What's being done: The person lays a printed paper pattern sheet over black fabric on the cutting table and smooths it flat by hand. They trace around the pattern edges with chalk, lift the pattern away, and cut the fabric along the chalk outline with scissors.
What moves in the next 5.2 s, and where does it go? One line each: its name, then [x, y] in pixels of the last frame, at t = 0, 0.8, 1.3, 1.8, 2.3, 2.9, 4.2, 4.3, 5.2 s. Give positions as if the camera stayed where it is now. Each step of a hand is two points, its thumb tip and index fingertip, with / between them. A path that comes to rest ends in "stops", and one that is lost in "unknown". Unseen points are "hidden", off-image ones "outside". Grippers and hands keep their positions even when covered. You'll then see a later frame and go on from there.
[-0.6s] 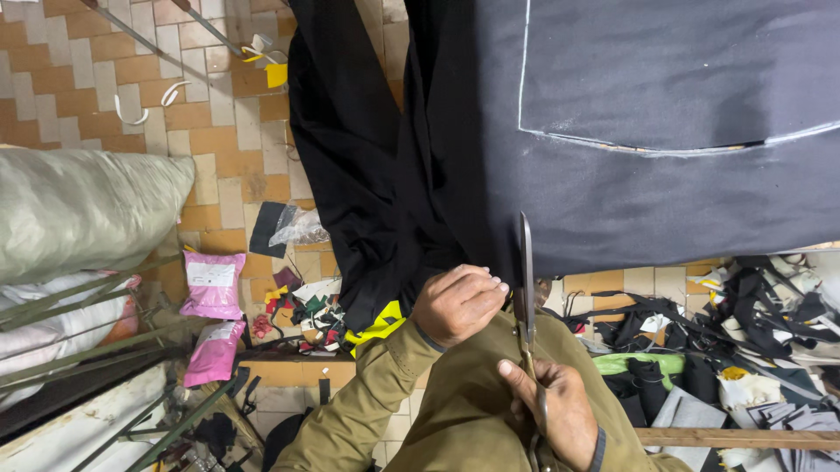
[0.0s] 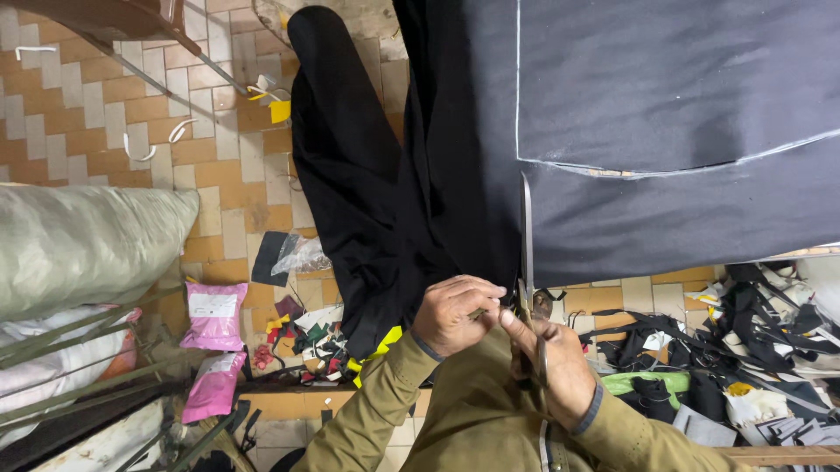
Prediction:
large tailor's scissors: [528, 291] [521, 245] [523, 211] [528, 180] [527, 143] [523, 90] [515, 13] [515, 9] outside
long plain black fabric from roll: [446, 184] [448, 181] [452, 170] [450, 163] [453, 163] [456, 156] [464, 131] [465, 130] [475, 131]
left hand: [495, 306]/[489, 306] [474, 292]/[462, 287] [470, 292]/[457, 286] [470, 292]/[459, 284] [463, 293]/[454, 285] [457, 292]/[450, 284] [447, 290]/[443, 281] [449, 289]/[445, 280] [463, 287]/[472, 284]
right hand: [507, 319]/[518, 352] [505, 275]/[515, 316] [508, 230]/[513, 265] [525, 201]/[516, 242] [523, 165]/[517, 212] [522, 111]/[515, 164] [505, 24]/[511, 76] [506, 20]/[512, 76] outside

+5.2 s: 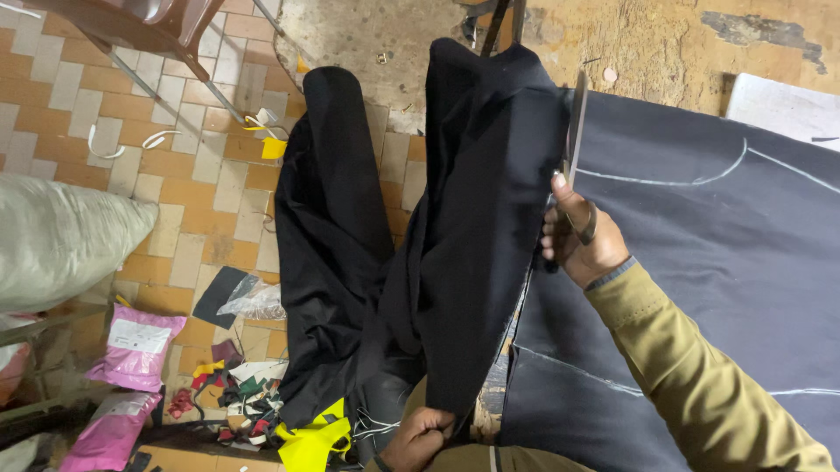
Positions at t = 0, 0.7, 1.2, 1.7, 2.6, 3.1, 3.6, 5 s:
large tailor's scissors: [568, 173] [565, 156] [601, 249] [701, 441] outside outside outside outside
long plain black fabric from roll: [472, 256] [457, 266] [334, 445] [358, 418] [372, 402] stops
left hand: [439, 435]/[449, 434] [460, 445]/[460, 453] outside unknown
right hand: [565, 175]/[552, 207] [561, 165]/[559, 194] [589, 293]/[584, 316] [662, 470]/outside outside outside outside outside

